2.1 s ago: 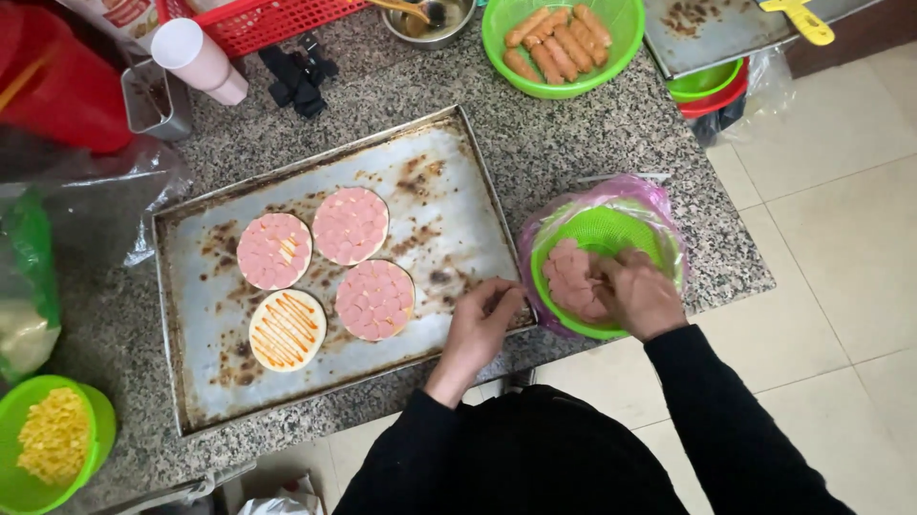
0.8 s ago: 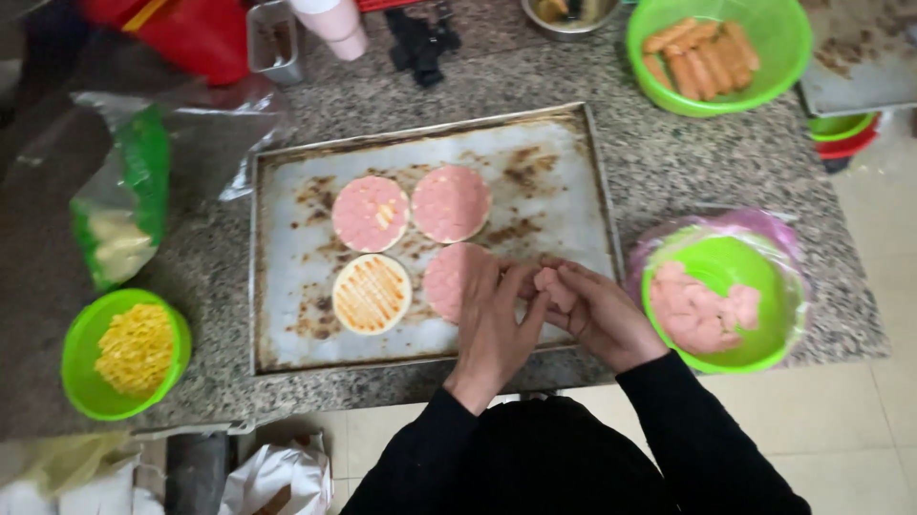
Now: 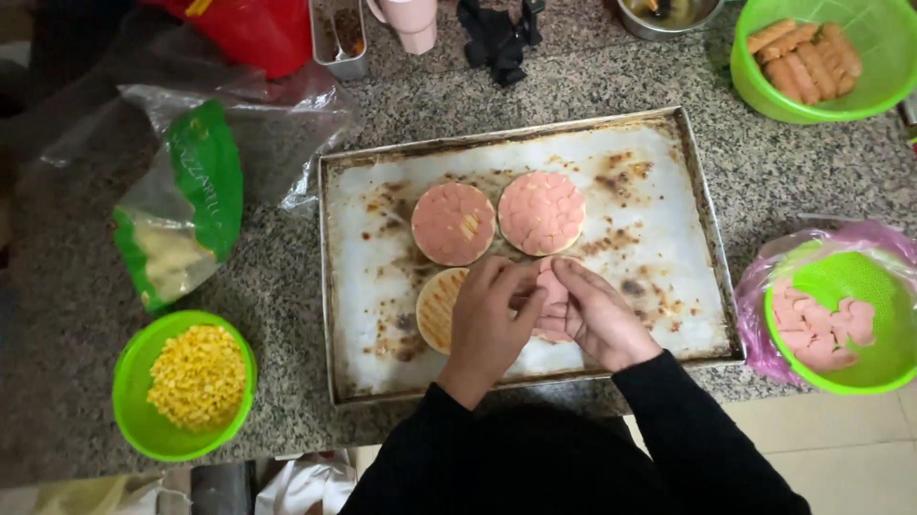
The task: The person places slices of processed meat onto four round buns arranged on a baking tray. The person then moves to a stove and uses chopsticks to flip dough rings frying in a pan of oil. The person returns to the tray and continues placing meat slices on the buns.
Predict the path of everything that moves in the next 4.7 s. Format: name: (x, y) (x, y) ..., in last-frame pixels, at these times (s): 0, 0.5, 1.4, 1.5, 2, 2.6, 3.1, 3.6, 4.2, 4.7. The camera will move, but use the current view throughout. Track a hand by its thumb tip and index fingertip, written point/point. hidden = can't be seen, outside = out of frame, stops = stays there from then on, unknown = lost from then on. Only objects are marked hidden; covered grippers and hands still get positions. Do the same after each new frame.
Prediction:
handful of pink meat slices: (552, 286) (542, 264) (538, 250) (539, 250) (541, 245) (534, 244) (530, 244) stops
left hand: (543, 293)/(537, 277) (532, 275)/(531, 274) (475, 235)/(469, 242) (466, 236)/(459, 242) (467, 219)/(461, 232) (497, 233)/(492, 238) (474, 234)/(467, 244) (465, 233)/(455, 243) (512, 246)/(508, 237) (510, 239)/(510, 241)
right hand: (558, 261)/(542, 271) (547, 241)/(529, 262) (539, 242)/(532, 246) (538, 241)/(532, 246) (541, 236)/(536, 241) (534, 229)/(529, 239) (522, 238)/(519, 250) (523, 243)/(526, 244) (521, 234)/(519, 242) (526, 223)/(524, 238)

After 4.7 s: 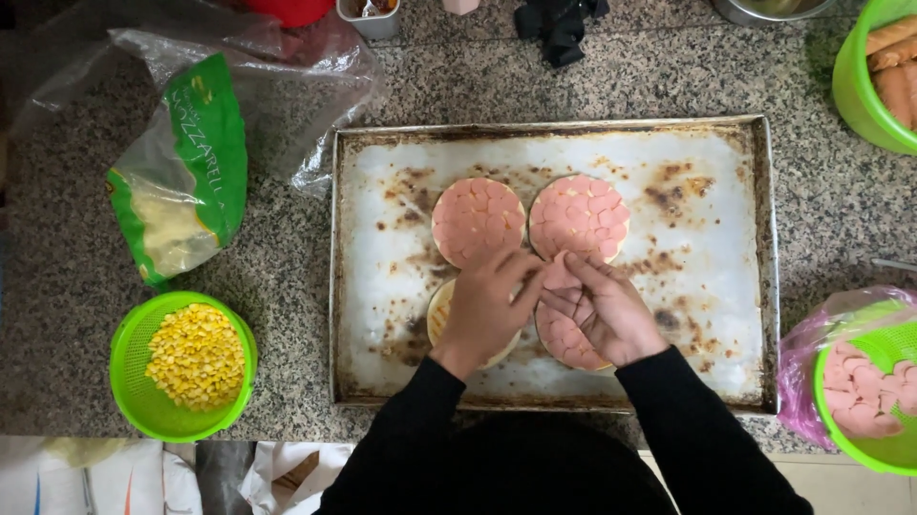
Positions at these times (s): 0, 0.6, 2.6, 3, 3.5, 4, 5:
handful of pink meat slices: (560, 275) (560, 274) (592, 311) (590, 320) (572, 338) (539, 329) (514, 324)
left hand: (546, 271)/(545, 271) (497, 228)/(495, 228) unknown
right hand: (565, 248)/(561, 265) (565, 255)/(558, 259) (605, 296)/(589, 295) (602, 306)/(590, 307) (582, 321)/(571, 325) (541, 322)/(532, 305) (515, 320)/(505, 306)

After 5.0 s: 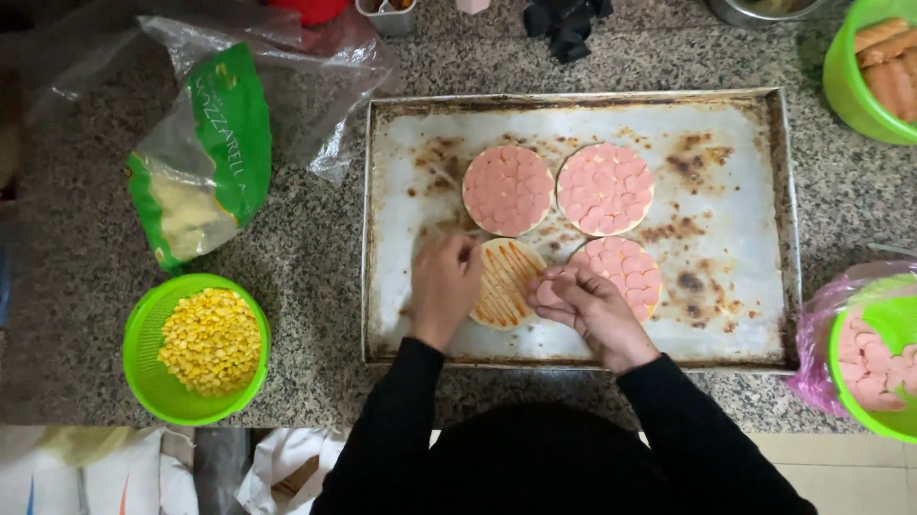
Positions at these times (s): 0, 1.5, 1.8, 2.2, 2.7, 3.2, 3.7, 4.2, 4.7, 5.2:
handful of pink meat slices: (552, 289) (551, 291) (545, 293) (553, 288) (556, 288) (548, 293) (560, 297) (561, 293) (545, 297) (538, 305)
pink meat slice: (470, 252) hidden hidden (503, 248) stops
left hand: (484, 248)/(477, 252) (539, 292)/(533, 290) (527, 285)/(522, 287) (494, 268)/(487, 271) (503, 264)/(492, 266) (540, 297)/(535, 290) (483, 277)/(477, 283) (503, 283)/(491, 291) (513, 279)/(496, 288) (529, 299)/(523, 297)
right hand: (553, 284)/(541, 273) (543, 298)/(532, 275) (543, 298)/(533, 275) (549, 295)/(539, 274) (556, 287)/(545, 273) (555, 283)/(542, 273) (562, 283)/(557, 285) (563, 286)/(553, 274) (549, 291)/(544, 286) (543, 303)/(533, 287)

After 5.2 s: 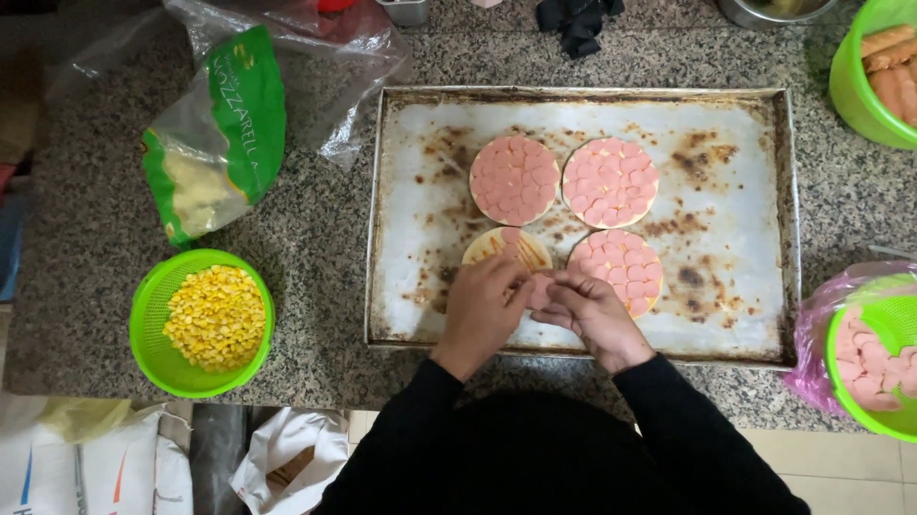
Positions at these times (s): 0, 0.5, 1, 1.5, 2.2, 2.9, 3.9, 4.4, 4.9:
handful of pink meat slices: (542, 290) (548, 291) (545, 291) (538, 291) (533, 300) (557, 284) (552, 287) (554, 287) (568, 289)
left hand: (533, 283)/(527, 281) (513, 289)/(505, 291) (504, 285)/(491, 299) (514, 275)/(505, 289) (522, 287)/(512, 289) (503, 297)/(494, 308) (500, 304)/(488, 329) (504, 306)/(502, 310) (516, 315)/(518, 313)
right hand: (547, 289)/(537, 274) (552, 288)/(540, 271) (549, 290)/(543, 275) (538, 297)/(533, 281) (539, 302)/(530, 285) (554, 285)/(554, 276) (551, 286)/(548, 277) (553, 284)/(549, 277) (564, 289)/(562, 285)

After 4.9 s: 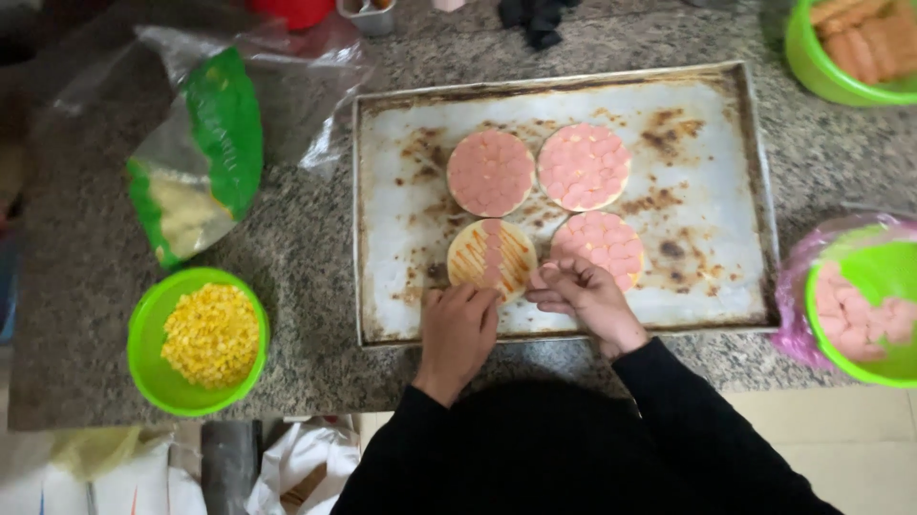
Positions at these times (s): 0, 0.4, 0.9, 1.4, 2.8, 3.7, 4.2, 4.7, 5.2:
handful of pink meat slices: (547, 273) (670, 288) (887, 326) (830, 307) (754, 306) (558, 286) (539, 292) (524, 288) (506, 281)
left hand: (498, 302)/(500, 301) (592, 308)/(595, 303) (735, 336)/(732, 332) (782, 358)/(778, 350) (767, 308)/(761, 297) (480, 290)/(478, 294) (484, 287)/(473, 302) (490, 276)/(484, 286) (495, 279)/(499, 268)
right hand: (544, 273)/(542, 271) (677, 285)/(665, 276) (887, 312)/(884, 310) (836, 296)/(820, 292) (740, 301)/(724, 299) (560, 263)/(546, 280) (538, 290)/(526, 278) (528, 282)/(514, 271) (507, 279)/(496, 256)

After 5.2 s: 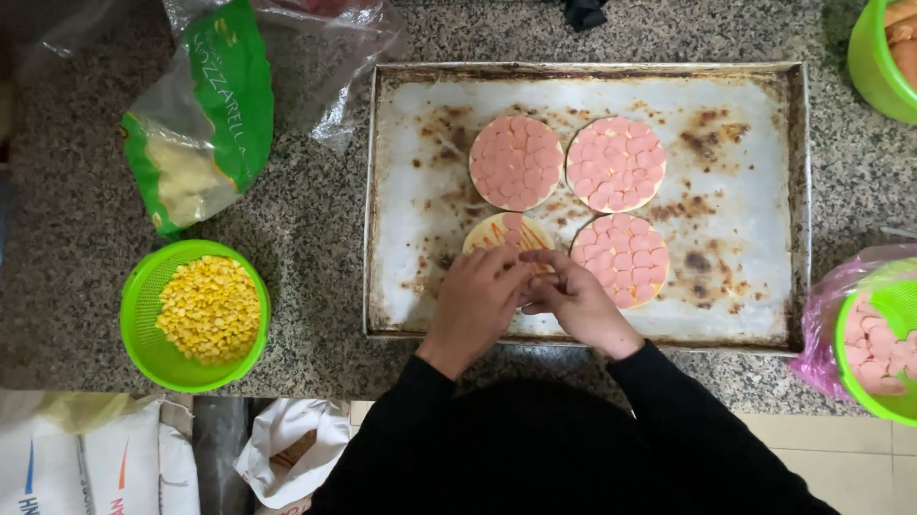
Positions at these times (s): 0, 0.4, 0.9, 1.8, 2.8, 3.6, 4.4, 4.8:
handful of pink meat slices: (533, 283) (547, 261) (547, 258) (543, 258) (543, 259) (543, 255) (517, 272) (517, 272)
left hand: (524, 282)/(529, 270) (485, 236)/(478, 239) (494, 221)/(482, 226) (534, 253)/(529, 253) (482, 237)/(474, 240) (477, 230)/(466, 241) (496, 261)/(488, 262) (472, 249)/(466, 253)
right hand: (533, 281)/(523, 254) (548, 260)/(536, 242) (552, 259)/(544, 252) (546, 253)/(536, 256) (545, 247)/(540, 253) (539, 257)/(541, 254) (526, 267)/(512, 264) (524, 265)/(508, 264)

